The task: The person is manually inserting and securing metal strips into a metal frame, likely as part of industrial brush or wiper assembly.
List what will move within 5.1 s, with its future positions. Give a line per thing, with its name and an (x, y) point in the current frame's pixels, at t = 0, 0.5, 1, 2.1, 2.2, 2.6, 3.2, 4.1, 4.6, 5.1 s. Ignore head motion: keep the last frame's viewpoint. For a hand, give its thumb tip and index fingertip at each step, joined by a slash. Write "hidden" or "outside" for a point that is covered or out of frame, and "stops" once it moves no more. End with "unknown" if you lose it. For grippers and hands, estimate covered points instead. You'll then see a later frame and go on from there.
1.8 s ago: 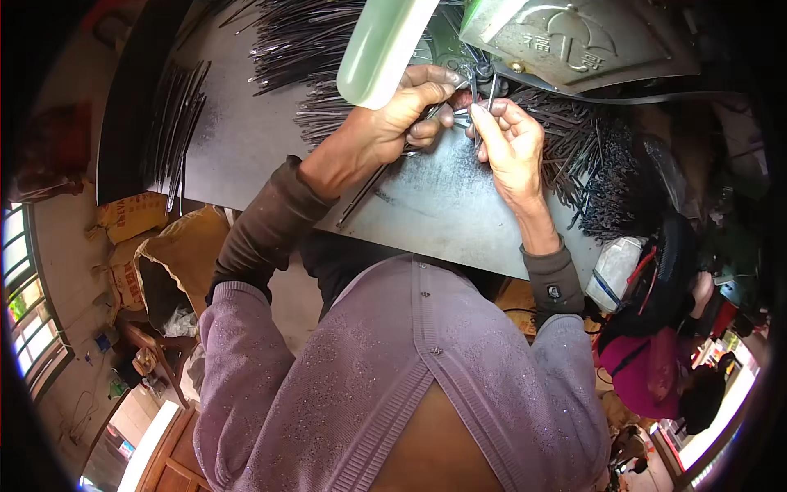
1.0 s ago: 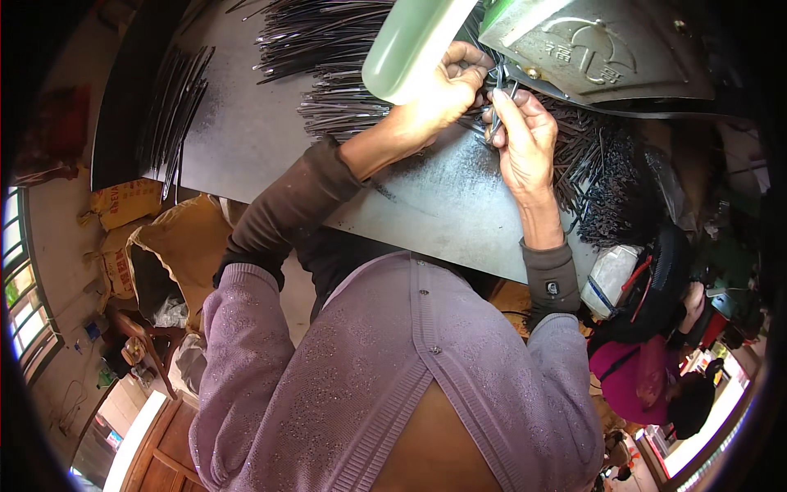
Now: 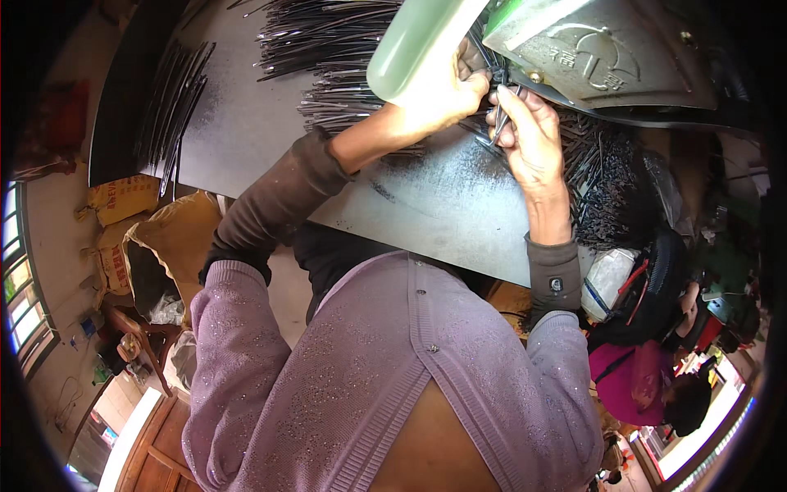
long dark metal rib: hidden (470, 147) (471, 142) (444, 148) (433, 139) (425, 119) (465, 63) (461, 65) (461, 64) (461, 53)
hinged pair of short metal strips: (503, 111) (496, 124) (497, 120) (481, 140) (477, 134) (467, 114) (529, 83) (526, 82) (525, 83) (512, 87)
left hand: (486, 72)/(478, 73) (496, 76)/(495, 80) (502, 71)/(499, 72) (451, 135)/(453, 151) (440, 128)/(442, 146) (427, 113)/(421, 136) (446, 53)/(459, 65) (438, 53)/(450, 57) (439, 51)/(450, 56) (429, 40)/(437, 43)
right hand: (502, 94)/(497, 98) (488, 120)/(486, 128) (492, 109)/(487, 115) (522, 130)/(497, 134) (524, 127)/(497, 129) (495, 99)/(464, 94) (562, 99)/(534, 82) (558, 101)/(531, 80) (556, 98)/(528, 78) (547, 115)/(512, 105)

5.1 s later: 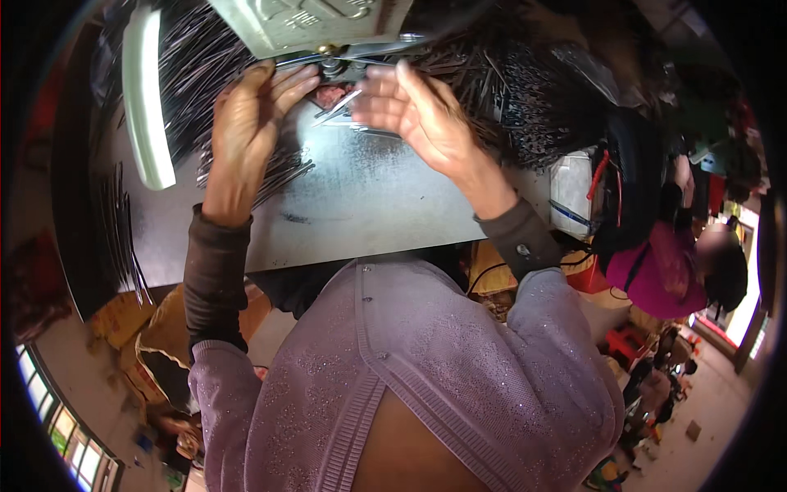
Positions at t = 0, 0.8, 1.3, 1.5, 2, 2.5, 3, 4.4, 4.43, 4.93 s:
long dark metal rib: (301, 59) (322, 157) (308, 169) (307, 171) (314, 155) (309, 154) (332, 145) (341, 135) (341, 136) (345, 130)
thin metal wire: hidden hidden (387, 158) (387, 161) (396, 142) (402, 122) (359, 160) (370, 143) stops
left hand: (267, 67)/(276, 65) (319, 93)/(331, 96) (322, 95)/(317, 73) (326, 95)/(323, 74) (336, 74)/(336, 55) (333, 74)/(336, 58) (344, 70)/(338, 49) (345, 62)/(336, 51) stops
right hand: (406, 65)/(371, 76) (349, 90)/(347, 87) (341, 87)/(337, 91) (339, 89)/(336, 96) (355, 66)/(349, 72) (353, 64)/(355, 86) (346, 105)/(345, 131) (349, 100)/(357, 121) stops

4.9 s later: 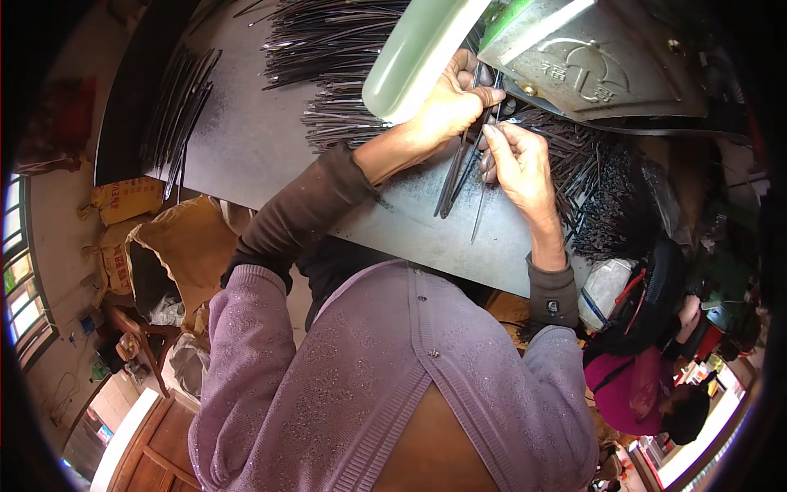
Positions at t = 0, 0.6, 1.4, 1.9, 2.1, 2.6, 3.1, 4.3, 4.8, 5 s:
long dark metal rib: (465, 148) (443, 156) hidden hidden hidden hidden hidden hidden hidden hidden
short metal strip: hidden hidden hidden (489, 161) (476, 142) (484, 125) (497, 108) (499, 133) (446, 157) (456, 182)
slim channel metal strip: hidden hidden hidden hidden (444, 103) (478, 100) (490, 88) hidden hidden (436, 177)
left hand: (498, 94)/(497, 82) (498, 94)/(501, 91) (318, 123)/(312, 103) (409, 144)/(409, 136) (447, 111)/(445, 101) (470, 110)/(475, 99) (484, 97)/(485, 86) (471, 103)/(480, 89) (407, 67)/(412, 57) (398, 59)/(403, 49)
right hand: (486, 129)/(483, 149) (497, 146)/(480, 166) (500, 164)/(508, 159) (496, 171)/(496, 161) (477, 151)/(473, 147) (483, 130)/(476, 127) (497, 110)/(489, 110) (496, 106)/(486, 112) (447, 132)/(436, 137) (453, 171)/(449, 161)

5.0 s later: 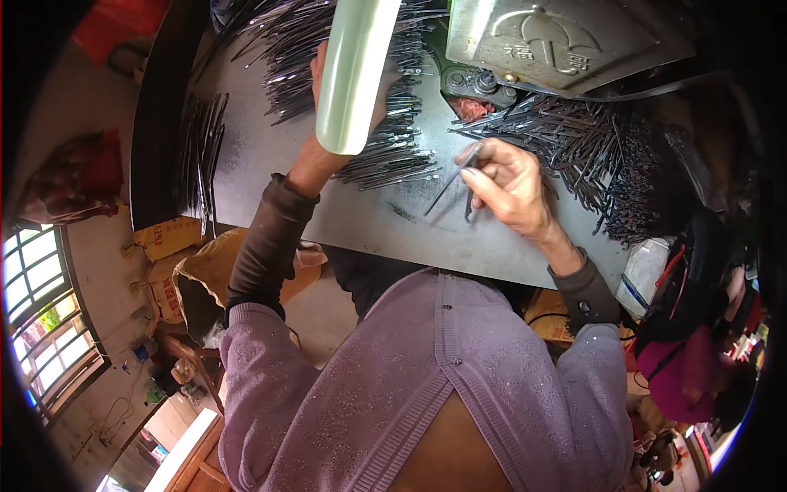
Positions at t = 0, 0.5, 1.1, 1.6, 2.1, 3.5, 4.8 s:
short metal strip: (471, 184) (508, 175) (489, 117) (498, 102) (496, 116) (472, 115) hidden
slim channel metal strip: (450, 182) (478, 153) (511, 119) (513, 112) (509, 117) (498, 145) (522, 84)
long dark metal rib: hidden (466, 105) (418, 170) (475, 76) (480, 83) (446, 163) (449, 77)
left hand: (391, 71)/(392, 60) (472, 108)/(478, 104) (469, 104)/(475, 98) (484, 81)/(490, 79) (482, 90)/(487, 89) (454, 144)/(457, 161) (423, 68)/(436, 73)
right hand: (466, 173)/(461, 164) (499, 178)/(504, 180) (490, 131)/(490, 136) (496, 107)/(494, 115) (500, 98)/(492, 107) (515, 123)/(494, 139) (554, 84)/(526, 77)

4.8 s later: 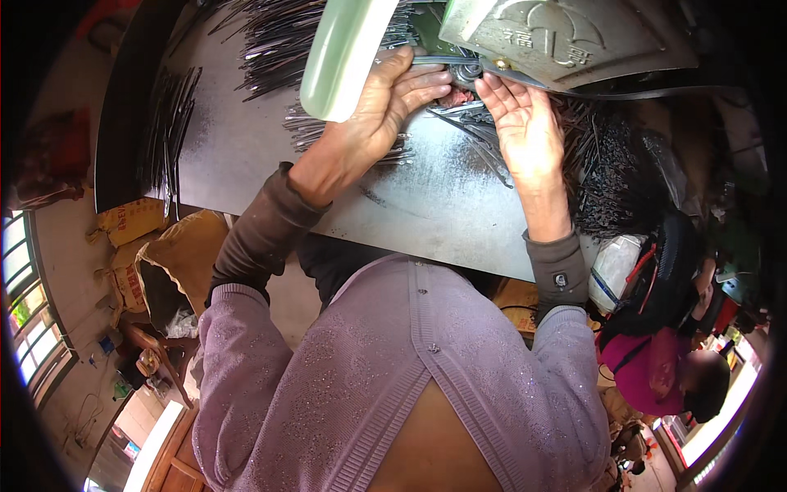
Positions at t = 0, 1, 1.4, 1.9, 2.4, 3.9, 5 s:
slim channel metal strip: (507, 74) (501, 155) (436, 144) (440, 142) hidden hidden hidden
long dark metal rib: (433, 60) (491, 146) (422, 159) (419, 158) (420, 147) (426, 149) (417, 137)
thin metal wire: hidden hidden hidden (570, 120) (500, 165) (493, 162) (489, 165)
left hand: (407, 49)/(420, 56) (458, 94)/(465, 98) (452, 92)/(465, 100) (454, 101)/(463, 106) (460, 93)/(462, 88) (471, 85)/(475, 68) (465, 78)/(466, 60)
right hand: (538, 77)/(510, 68) (626, 157)/(628, 154) (625, 156)/(630, 154) (573, 124)/(581, 124) (479, 93)/(476, 92) (490, 81)/(483, 81) (482, 113)/(474, 144)

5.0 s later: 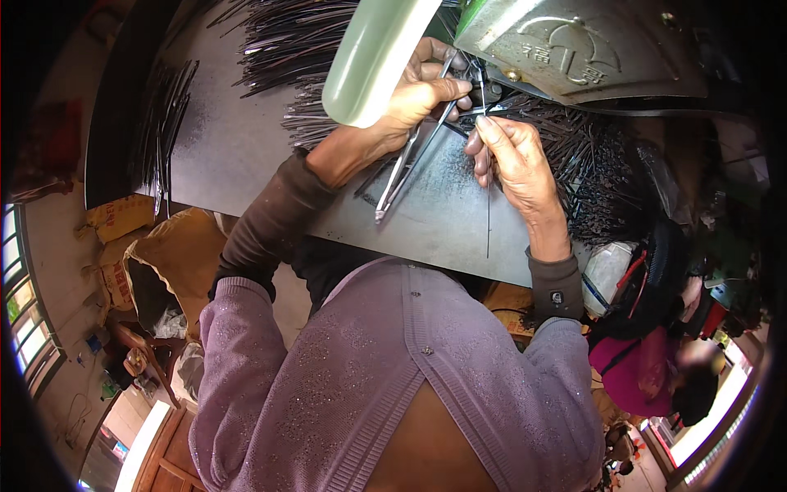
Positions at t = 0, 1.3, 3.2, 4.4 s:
long dark metal rib: (416, 141) (446, 144) hidden hidden
left hand: (467, 85)/(468, 66) (479, 79)/(468, 68) (293, 64)/(296, 44) (396, 126)/(394, 117)
right hand: (483, 120)/(473, 150) (477, 113)/(467, 140) (483, 171)/(496, 162) (473, 147)/(477, 142)

